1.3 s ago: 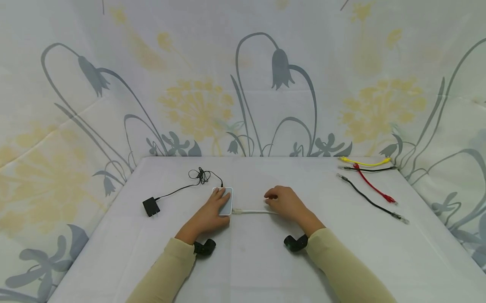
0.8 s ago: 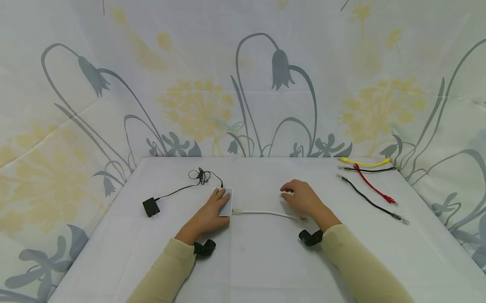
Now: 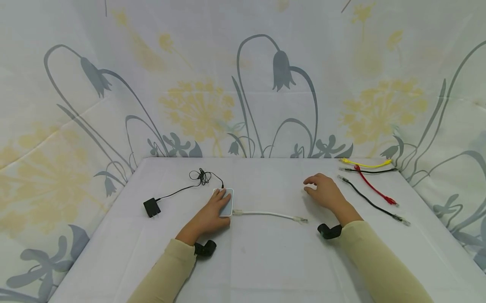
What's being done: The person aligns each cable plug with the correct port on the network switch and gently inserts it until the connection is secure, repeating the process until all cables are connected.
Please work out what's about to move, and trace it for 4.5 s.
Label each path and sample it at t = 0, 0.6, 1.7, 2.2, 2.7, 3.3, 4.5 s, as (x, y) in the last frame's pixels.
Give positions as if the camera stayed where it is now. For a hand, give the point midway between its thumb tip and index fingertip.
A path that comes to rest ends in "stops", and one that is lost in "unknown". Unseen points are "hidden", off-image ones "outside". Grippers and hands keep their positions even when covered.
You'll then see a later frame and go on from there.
black ethernet cable: (371, 203) (371, 203) (371, 203) (373, 204) (372, 203) (367, 204) (347, 201)
right hand: (305, 186) (316, 181) (334, 180) (340, 182) (341, 184) (336, 187) (316, 183)

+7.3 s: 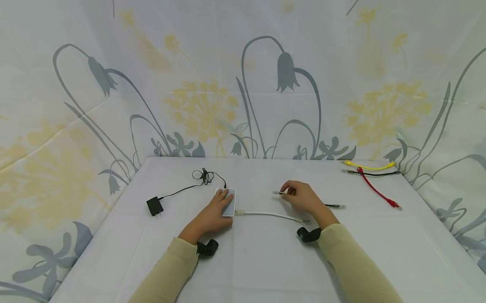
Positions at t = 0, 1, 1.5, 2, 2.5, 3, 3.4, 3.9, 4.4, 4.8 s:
black ethernet cable: (310, 200) (293, 201) (288, 202) (282, 203) (276, 204) (272, 204) (270, 204) stops
right hand: (283, 193) (266, 199) (262, 200) (256, 202) (252, 204) (249, 206) stops

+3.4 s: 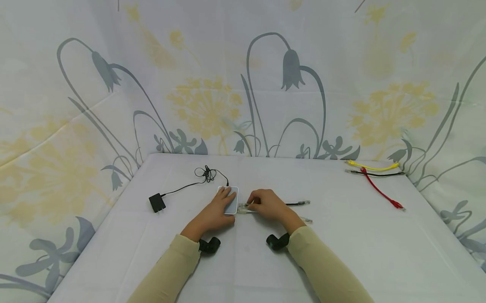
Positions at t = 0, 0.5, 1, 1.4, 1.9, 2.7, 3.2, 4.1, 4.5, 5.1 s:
right hand: (250, 205) (248, 205) (249, 204) (248, 205) (248, 205) (247, 204) (248, 204) (260, 203) (269, 200) (282, 192)

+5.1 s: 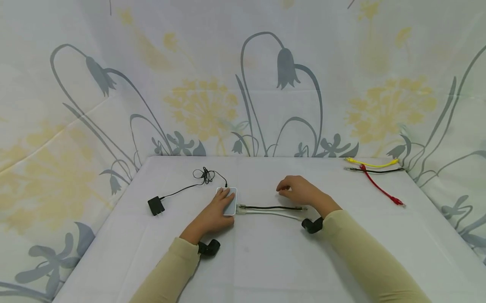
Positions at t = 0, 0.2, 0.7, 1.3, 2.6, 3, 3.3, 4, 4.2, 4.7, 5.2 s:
black ethernet cable: (377, 172) (377, 172) (377, 172) (377, 172) (377, 172) (377, 172) (377, 172) (377, 177) (377, 176) (375, 176) (368, 178)
right hand: (280, 192) (284, 189) (297, 181) (313, 174) (342, 168) (348, 170) (350, 172) (357, 178) (357, 176) (350, 173) (339, 173)

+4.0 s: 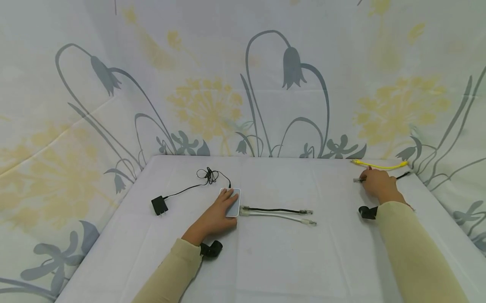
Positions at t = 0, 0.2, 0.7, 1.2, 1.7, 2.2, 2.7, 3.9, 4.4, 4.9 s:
black ethernet cable: (385, 180) (386, 179) (384, 179) (376, 181) (368, 183) (359, 184) (351, 187) (329, 192) (323, 194) (316, 196)
right hand: (364, 180) (364, 179) (357, 175) (345, 175) (334, 178) (326, 180) (320, 181) (302, 185) (297, 188) (293, 191)

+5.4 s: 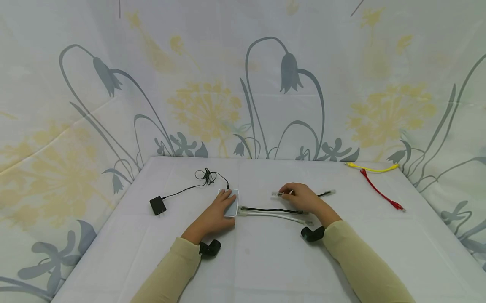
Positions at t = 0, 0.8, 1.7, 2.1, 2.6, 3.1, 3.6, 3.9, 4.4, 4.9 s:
black ethernet cable: (306, 197) (295, 199) (282, 199) (279, 199) (275, 200) (271, 201) stops
right hand: (283, 194) (272, 197) (261, 200) (258, 200) (253, 201) (250, 202) stops

